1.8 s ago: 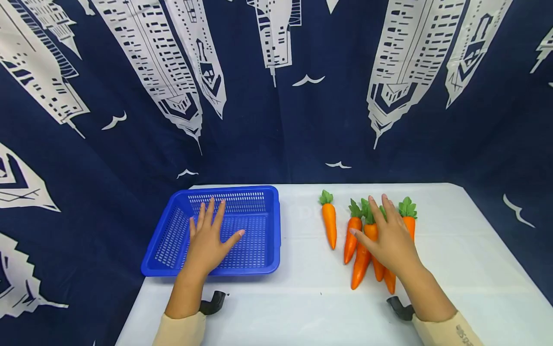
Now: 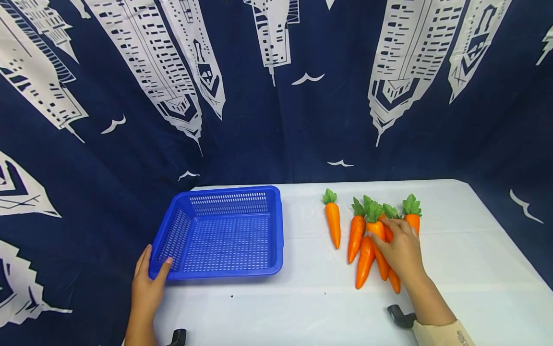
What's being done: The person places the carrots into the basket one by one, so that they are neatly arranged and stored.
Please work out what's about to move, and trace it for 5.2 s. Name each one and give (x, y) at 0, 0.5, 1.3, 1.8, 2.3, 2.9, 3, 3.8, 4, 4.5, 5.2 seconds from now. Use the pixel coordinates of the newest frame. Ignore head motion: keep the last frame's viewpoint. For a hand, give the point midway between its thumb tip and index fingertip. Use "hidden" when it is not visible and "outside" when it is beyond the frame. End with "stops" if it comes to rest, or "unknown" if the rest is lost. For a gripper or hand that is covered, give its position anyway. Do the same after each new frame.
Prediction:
blue plastic basket: (221, 234) (222, 234) (230, 234) (237, 235) (242, 236) (250, 238) (251, 238) (258, 241) (259, 241) (262, 241) (265, 243)
orange toy carrot: (379, 245) (379, 242) (377, 234) (370, 229) (353, 224) (333, 218) (329, 217) (291, 208) (280, 209) (260, 213) (241, 228)
left hand: (165, 251) (170, 253) (178, 255) (185, 255) (191, 256) unknown
right hand: (384, 228) (383, 225) (387, 217) (380, 210) (363, 204) (342, 197) (339, 196) (294, 194) (283, 198) (262, 203) (243, 219)

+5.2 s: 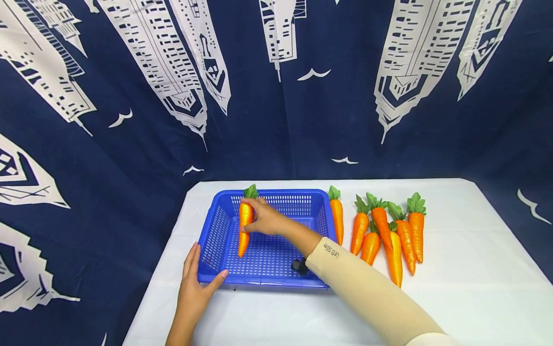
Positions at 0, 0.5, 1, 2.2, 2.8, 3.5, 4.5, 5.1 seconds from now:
orange toy carrot: (245, 224) (235, 234) (236, 241) (231, 241) stops
right hand: (247, 215) (237, 226) (236, 232) (235, 216) (245, 180) (299, 161) (349, 170) (345, 193)

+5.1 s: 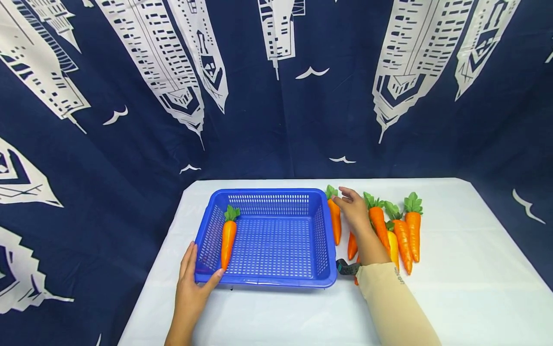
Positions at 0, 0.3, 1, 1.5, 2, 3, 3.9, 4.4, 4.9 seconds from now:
orange toy carrot: (335, 217) (335, 217) (335, 216) (340, 208) (346, 195) (318, 190) (277, 204) (260, 216) (252, 227)
right hand: (342, 192) (339, 198) (340, 203) (345, 195) (351, 180) (324, 171) (280, 188) (264, 203) (257, 216)

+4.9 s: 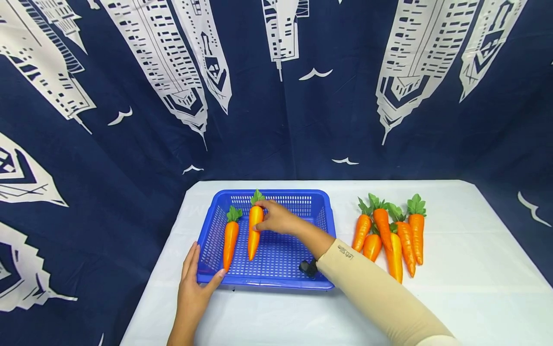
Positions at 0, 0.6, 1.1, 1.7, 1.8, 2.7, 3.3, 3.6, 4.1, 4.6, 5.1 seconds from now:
orange toy carrot: (255, 228) (254, 238) stops
right hand: (260, 217) (258, 229) (257, 233) (257, 228) (258, 226) (270, 186) (304, 180) (329, 179) (360, 182) (383, 191) (387, 201)

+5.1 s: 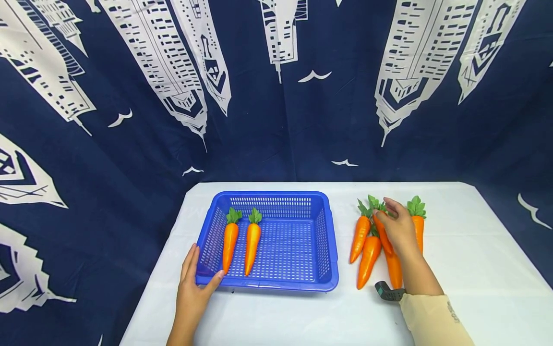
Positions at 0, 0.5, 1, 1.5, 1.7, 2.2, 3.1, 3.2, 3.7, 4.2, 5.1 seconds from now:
dark orange toy carrot: (382, 228) (382, 228) (382, 228) (384, 223) (386, 220) (383, 212) (355, 205) (351, 205) (330, 206) (302, 203) (274, 213)
right hand: (386, 203) (385, 208) (384, 212) (388, 207) (390, 204) (387, 193) (357, 185) (352, 185) (330, 186) (307, 188) (277, 203)

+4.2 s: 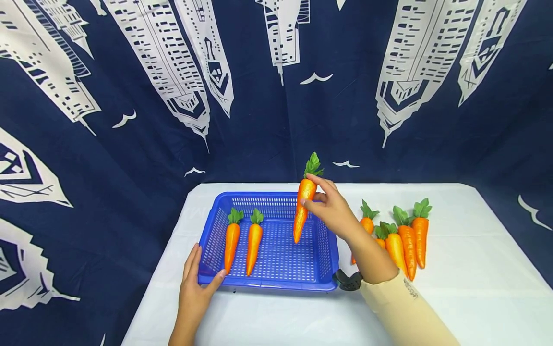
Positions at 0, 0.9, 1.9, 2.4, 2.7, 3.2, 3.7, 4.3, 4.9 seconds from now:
dark orange toy carrot: (304, 203) (276, 213) (268, 235) (267, 244) stops
right hand: (309, 189) (279, 203) (272, 227) (272, 235) (272, 237) (274, 227) (274, 215) (281, 196) (317, 187)

